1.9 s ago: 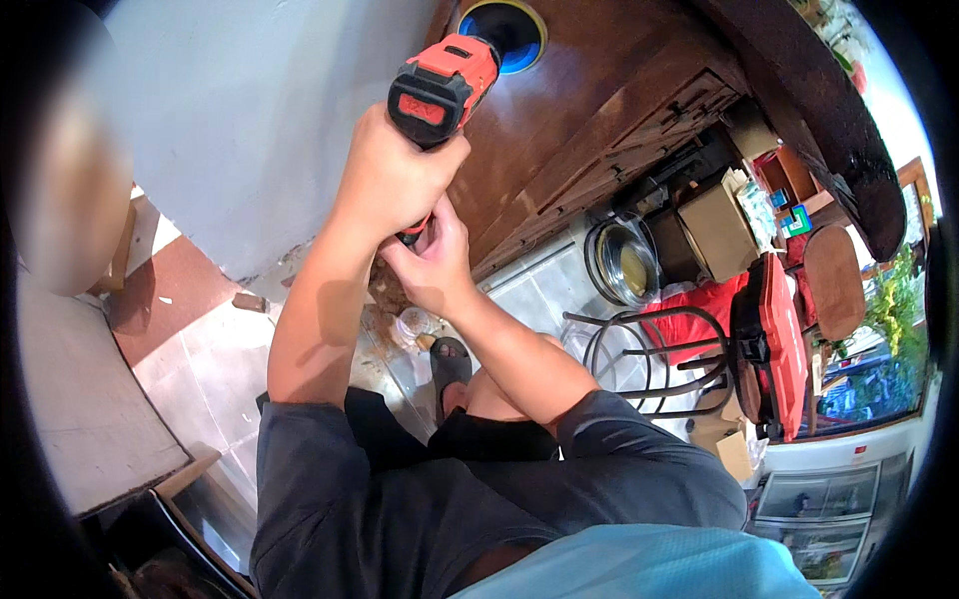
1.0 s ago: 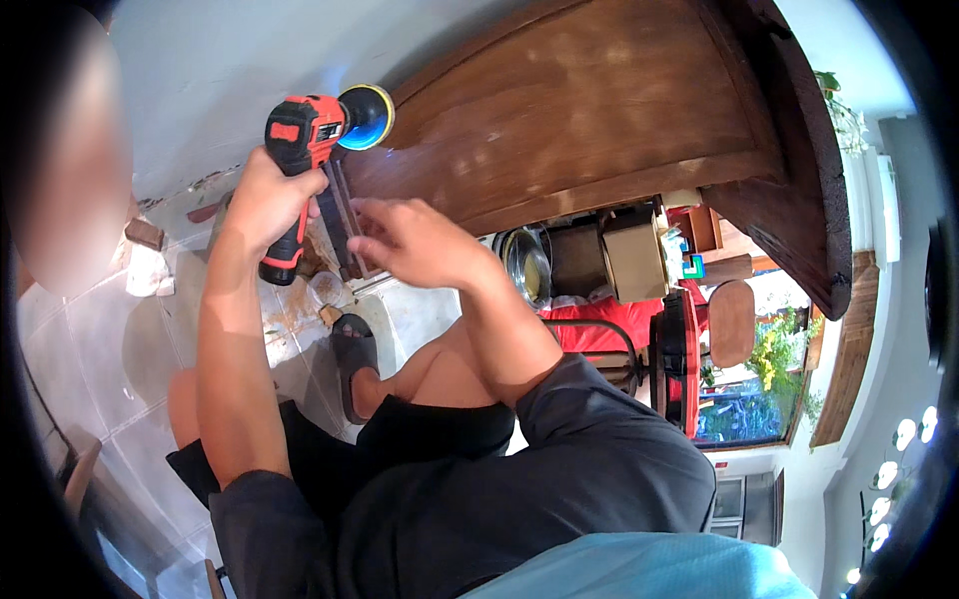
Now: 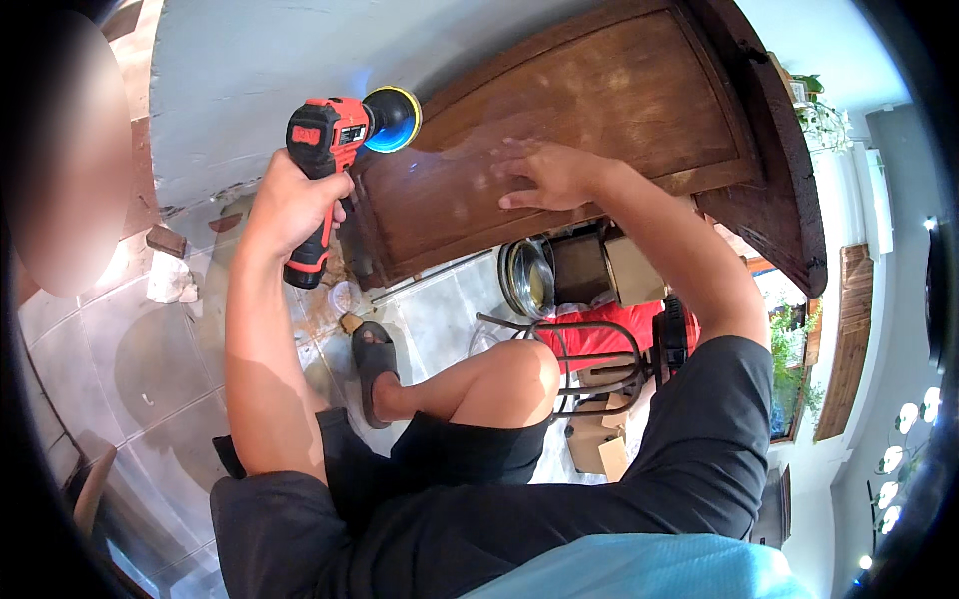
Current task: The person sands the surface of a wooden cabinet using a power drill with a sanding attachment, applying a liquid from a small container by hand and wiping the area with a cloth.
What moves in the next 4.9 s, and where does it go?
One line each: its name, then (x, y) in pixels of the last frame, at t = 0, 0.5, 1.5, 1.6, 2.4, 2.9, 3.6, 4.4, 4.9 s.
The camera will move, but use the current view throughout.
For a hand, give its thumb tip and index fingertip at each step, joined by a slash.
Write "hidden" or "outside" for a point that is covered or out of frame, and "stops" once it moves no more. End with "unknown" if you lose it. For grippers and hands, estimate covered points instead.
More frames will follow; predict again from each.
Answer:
red and black cordless drill with sanding pad: (333, 135) (303, 137) (347, 147) (327, 148) (411, 165) (431, 153) (443, 152) (444, 155) (453, 162)
left hand: (339, 184)/(340, 174) (314, 185)/(309, 185) (338, 185)/(341, 181) (339, 187)/(342, 183) (430, 202)/(427, 190) (446, 190)/(448, 174) (448, 188)/(458, 163) (445, 191)/(455, 165) (448, 196)/(457, 172)
right hand: (510, 196)/(503, 156) (557, 62)/(558, 28) (686, 450)/(629, 380) (714, 507)/(654, 449) (438, 182)/(398, 193) (453, 164)/(416, 171) (470, 166)/(427, 151) (464, 173)/(423, 162) (471, 180)/(431, 163)

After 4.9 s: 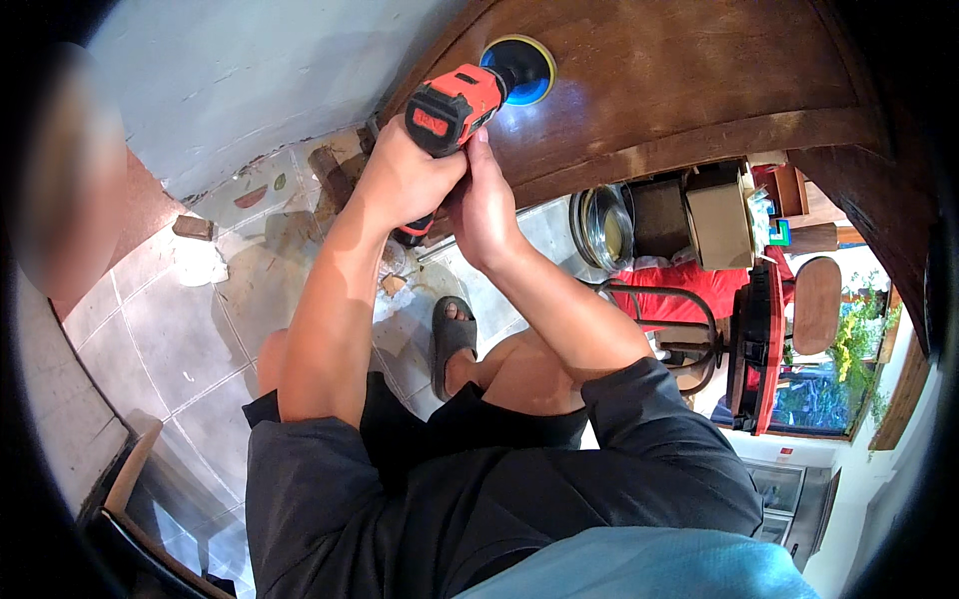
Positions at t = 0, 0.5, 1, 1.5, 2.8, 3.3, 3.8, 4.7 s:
red and black cordless drill with sanding pad: (460, 105) (466, 123) (476, 139) (482, 154) (474, 80) (458, 20) (454, 10) (484, 36)
left hand: (458, 149)/(469, 117) (458, 159)/(458, 146) (471, 173)/(468, 151) (478, 190)/(473, 160) (482, 134)/(483, 106) (463, 70)/(464, 47) (436, 68)/(436, 43) (461, 86)/(464, 47)
right hand: (484, 126)/(436, 110) (484, 147)/(435, 130) (500, 155)/(450, 128) (507, 175)/(455, 143) (519, 126)/(475, 87) (397, 265)/(394, 228) (439, 311)/(430, 285) (415, 328)/(409, 300)

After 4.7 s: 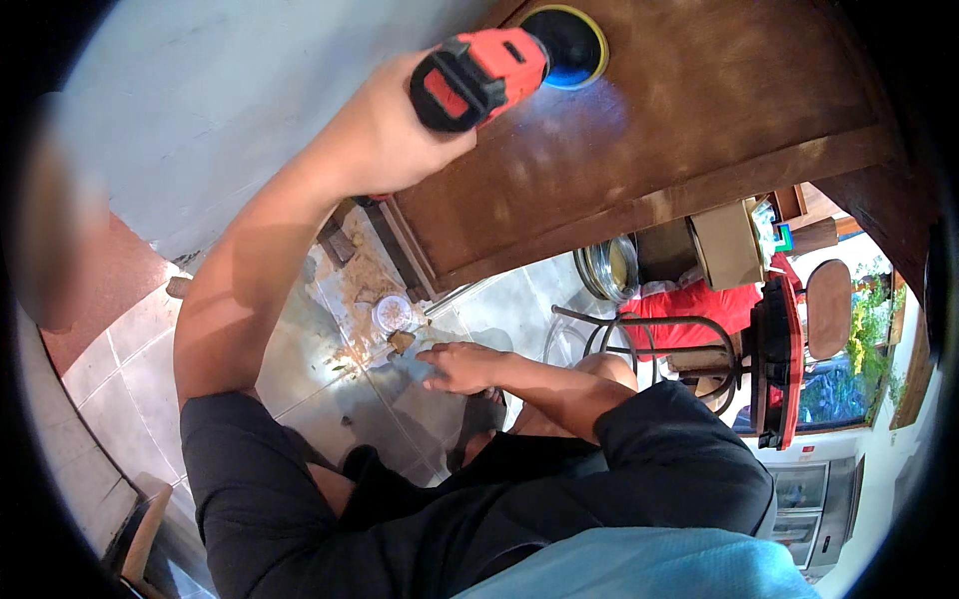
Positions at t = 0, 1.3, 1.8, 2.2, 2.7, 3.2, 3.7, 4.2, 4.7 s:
red and black cordless drill with sanding pad: (487, 75) (507, 73) (541, 111) (593, 152) (600, 180) (604, 189) (596, 179) (595, 205) (606, 214)
left hand: (466, 136)/(464, 90) (479, 128)/(478, 89) (518, 180)/(523, 86) (572, 198)/(603, 144) (579, 238)/(597, 175) (580, 242)/(600, 187) (574, 234)/(595, 175) (560, 260)/(592, 180) (567, 262)/(597, 182)

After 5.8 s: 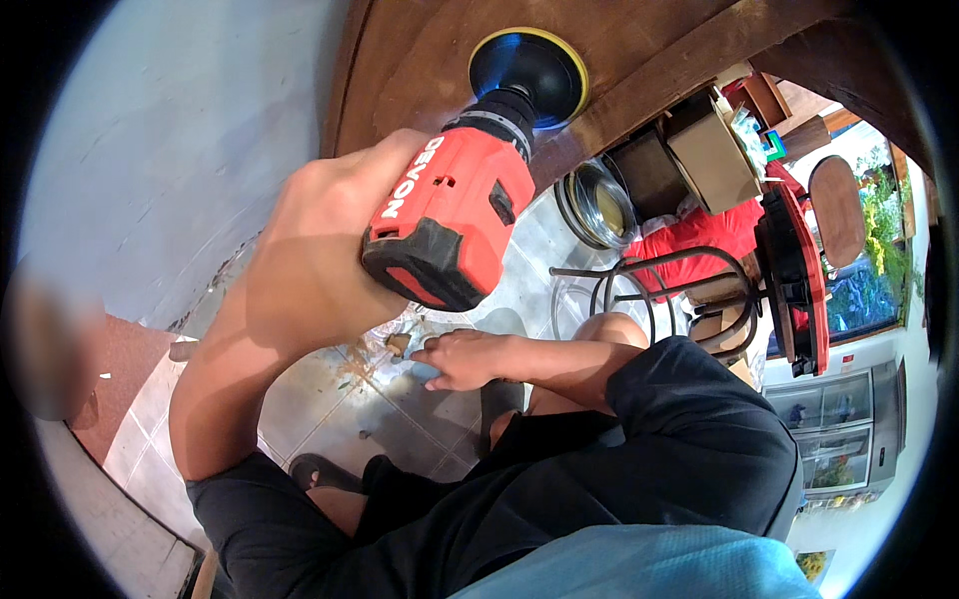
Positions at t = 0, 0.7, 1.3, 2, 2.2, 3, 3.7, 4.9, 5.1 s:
red and black cordless drill with sanding pad: (462, 195) (446, 168) (459, 183) (505, 211) (502, 197) (495, 189) (568, 162) (345, 136) (420, 233)
left hand: (448, 256)/(454, 165) (433, 233)/(429, 150) (440, 239)/(439, 158) (473, 265)/(487, 166) (482, 262)/(492, 163) (470, 247)/(483, 154) (531, 216)/(554, 114) (345, 221)/(337, 157) (406, 284)/(420, 201)

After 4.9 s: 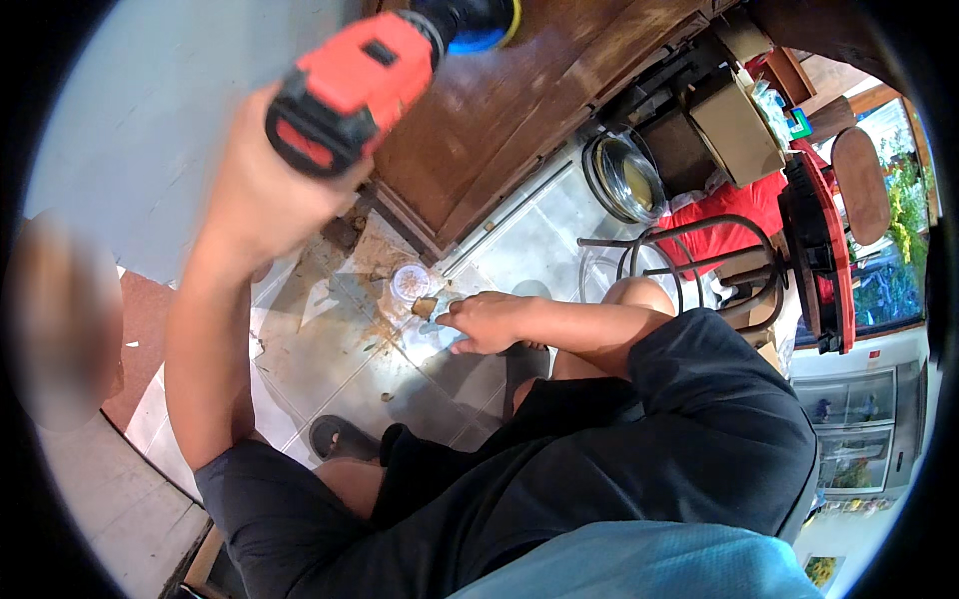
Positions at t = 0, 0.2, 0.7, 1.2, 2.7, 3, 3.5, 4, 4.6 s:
red and black cordless drill with sanding pad: (364, 82) (433, 164) (440, 155) (436, 174) (425, 162) (401, 175) (420, 204) (415, 195) (419, 202)
left hand: (364, 155)/(357, 100) (420, 211)/(433, 136) (425, 206)/(441, 132) (424, 213)/(426, 128) (412, 191)/(411, 127) (399, 207)/(404, 147) (418, 225)/(415, 171) (413, 222)/(415, 169) (412, 226)/(414, 184)

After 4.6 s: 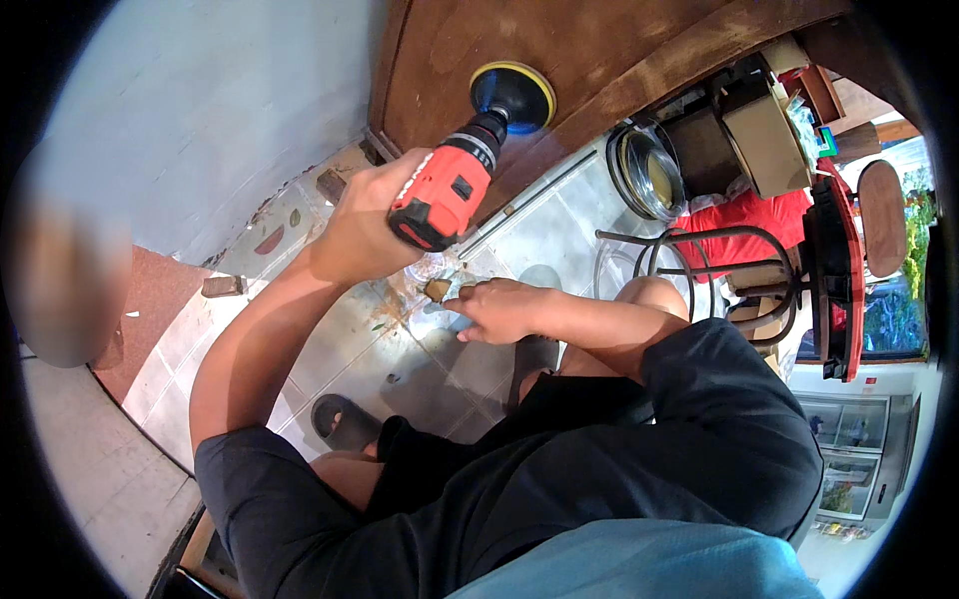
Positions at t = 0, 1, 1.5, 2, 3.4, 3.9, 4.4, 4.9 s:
red and black cordless drill with sanding pad: (448, 189) (428, 174) (408, 151) (393, 146) (395, 153) (397, 158) (406, 171) (401, 144)
left hand: (439, 214)/(444, 169) (421, 200)/(426, 163) (409, 189)/(411, 147) (400, 184)/(401, 140) (398, 190)/(399, 149) (395, 187)/(395, 152) (395, 195)/(400, 156) (394, 172)/(398, 130)

